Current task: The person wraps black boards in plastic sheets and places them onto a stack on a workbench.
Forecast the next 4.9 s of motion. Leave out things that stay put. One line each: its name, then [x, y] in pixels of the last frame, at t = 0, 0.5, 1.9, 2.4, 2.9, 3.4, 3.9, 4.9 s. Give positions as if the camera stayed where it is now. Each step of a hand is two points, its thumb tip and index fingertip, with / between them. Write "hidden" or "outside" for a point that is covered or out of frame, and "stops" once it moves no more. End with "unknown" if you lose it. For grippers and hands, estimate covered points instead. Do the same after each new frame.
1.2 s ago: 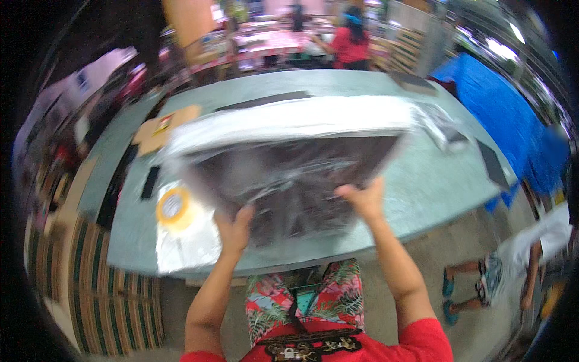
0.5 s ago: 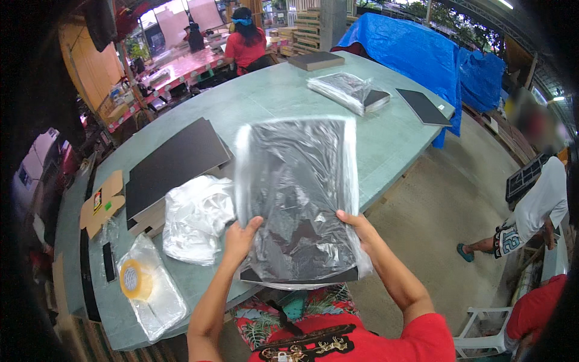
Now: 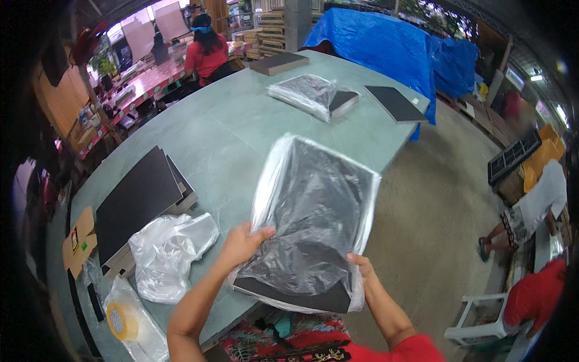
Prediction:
plastic-wrapped bundle of black boards: [309, 222] [309, 87] [319, 90] stops
single thin black board: [395, 104] [395, 104] [396, 105] [391, 93] stops
left hand: [267, 229]/[259, 230] [295, 235]/[289, 238] [291, 252]/[282, 252] [292, 250]/[283, 251] [222, 273]/[232, 257] unknown
right hand: [349, 259]/[334, 253] [341, 99]/[333, 97] [399, 131]/[406, 137] [370, 124]/[379, 121] unknown

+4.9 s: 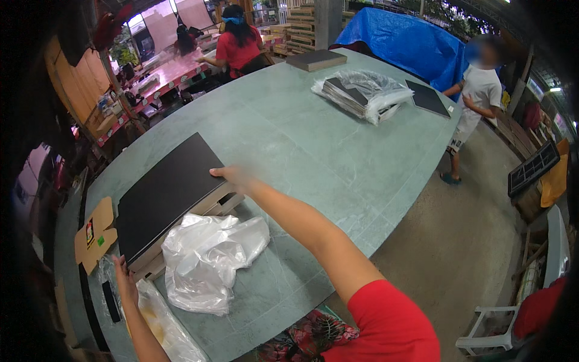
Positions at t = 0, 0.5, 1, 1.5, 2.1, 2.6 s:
stack of black boards: [170, 195] [230, 153] [358, 210] [362, 215] [343, 273] [290, 293]
left hand: [111, 260]/[121, 257] [118, 258]/[123, 255] [348, 242]/[342, 251] [360, 268]/[356, 267] [317, 339]/[310, 323] [274, 349]/[259, 337]
right hand: [208, 171]/[210, 177] [280, 125]/[278, 128] [375, 254]/[371, 247] [432, 186]/[432, 182] [384, 224]/[372, 238] [333, 278]/[329, 257]

